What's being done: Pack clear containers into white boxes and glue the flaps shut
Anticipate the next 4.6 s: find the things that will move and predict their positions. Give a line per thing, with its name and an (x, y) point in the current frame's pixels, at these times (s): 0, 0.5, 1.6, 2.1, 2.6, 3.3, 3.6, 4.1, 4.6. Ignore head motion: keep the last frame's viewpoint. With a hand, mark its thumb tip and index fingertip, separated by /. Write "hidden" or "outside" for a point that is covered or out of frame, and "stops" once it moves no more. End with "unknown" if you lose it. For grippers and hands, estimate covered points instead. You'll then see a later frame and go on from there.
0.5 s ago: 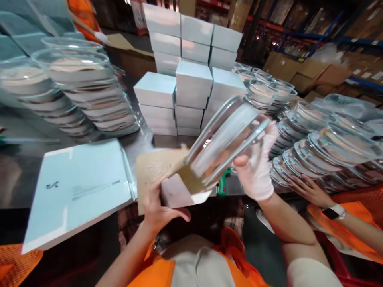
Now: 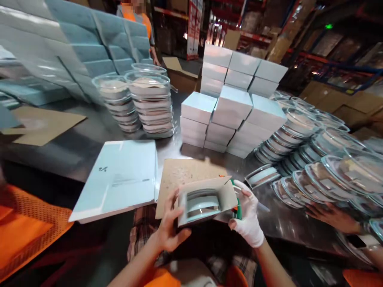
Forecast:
green hot glue gun: (237, 209) (237, 209) hidden hidden (237, 208) (230, 187) stops
white cardboard box: (206, 204) (202, 204) (193, 217) (200, 223) (196, 214) (207, 228) (202, 227) (198, 225) (186, 196)
right hand: (233, 222)/(234, 190) (233, 194)/(233, 186) unknown

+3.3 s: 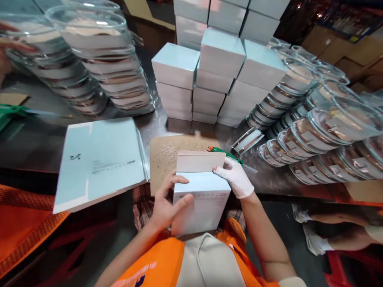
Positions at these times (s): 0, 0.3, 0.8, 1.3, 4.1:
white cardboard box: (200, 199) (193, 202) (189, 200) (174, 172) (177, 44)
white cardboard box: (101, 161) (101, 161) (101, 161) (101, 161) (205, 187)
left hand: (189, 192)/(183, 184) (177, 186)/(162, 165) (180, 187)/(178, 184) (121, 153)/(140, 140) unknown
right hand: (212, 168)/(211, 159) (229, 186)/(209, 177) (208, 189)/(200, 183) (194, 194)/(193, 197) (222, 202)/(227, 168)

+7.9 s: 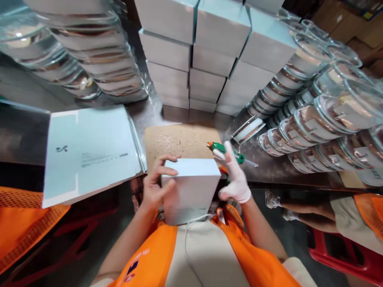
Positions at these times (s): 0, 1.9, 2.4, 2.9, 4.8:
green hot glue gun: (224, 151) (224, 151) hidden hidden (235, 177)
white cardboard box: (190, 190) (173, 157) (209, 163) (202, 166) (199, 183)
clear lidded container: (248, 130) hidden (196, 163) hidden hidden
left hand: (171, 180)/(171, 177) (163, 188)/(158, 140) (179, 182)/(174, 149) (182, 178)/(177, 157) (196, 179)/(190, 172)

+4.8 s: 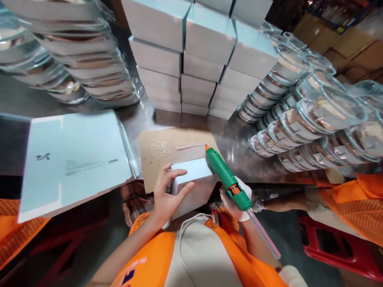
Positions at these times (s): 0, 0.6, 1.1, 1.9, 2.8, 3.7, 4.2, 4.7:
green hot glue gun: (227, 177) (224, 154) stops
white cardboard box: (193, 185) (195, 188) (192, 192) (247, 130) (267, 26) stops
white cardboard box: (77, 162) (77, 162) (77, 162) (77, 162) (88, 158) (186, 206) (195, 176) (203, 193)
left hand: (189, 181)/(184, 174) (187, 184)/(181, 177) (181, 175)/(178, 171) (150, 171)/(144, 141) (72, 157)/(40, 157) (177, 224)/(180, 182) (182, 199)/(174, 190) (190, 206)/(185, 191)
right hand: (220, 188)/(225, 191) (224, 161)/(223, 158) (208, 192)/(203, 174) (262, 152)/(261, 151) (212, 173)/(208, 165) (218, 187)/(202, 201) unknown

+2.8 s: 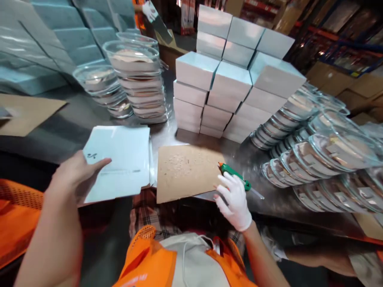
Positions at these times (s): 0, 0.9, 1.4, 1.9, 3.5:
green hot glue gun: (235, 175) (235, 175) (235, 175) (235, 175) (246, 191)
white cardboard box: (117, 162) (191, 222) (204, 194) (211, 212) (200, 204)
left hand: (108, 159)/(86, 156) (178, 242)/(188, 197) (187, 216)/(181, 205) (195, 224)/(192, 207) (195, 197)/(192, 187)
right hand: (219, 193)/(217, 185) (224, 208)/(206, 222) unknown

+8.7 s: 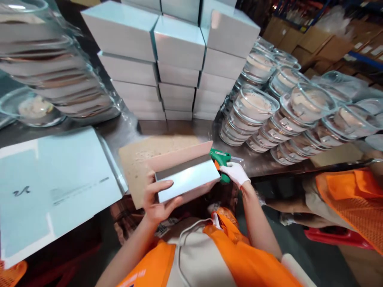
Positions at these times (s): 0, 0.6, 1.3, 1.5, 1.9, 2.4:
green hot glue gun: (221, 159) (220, 187) (224, 167) (218, 157) (211, 153) (211, 153)
white cardboard box: (184, 175) (187, 190) (184, 193) (185, 192) (191, 194) (182, 197)
left hand: (179, 193)/(171, 183) (185, 184)/(180, 178) (180, 188)/(174, 181) (177, 189)/(171, 182) (180, 191)/(173, 183) (173, 187)/(172, 186)
right hand: (217, 166)/(222, 167) (211, 193)/(211, 189) (215, 179)/(219, 181) (216, 162)/(213, 171) (201, 164)/(200, 157) (199, 185)/(191, 178)

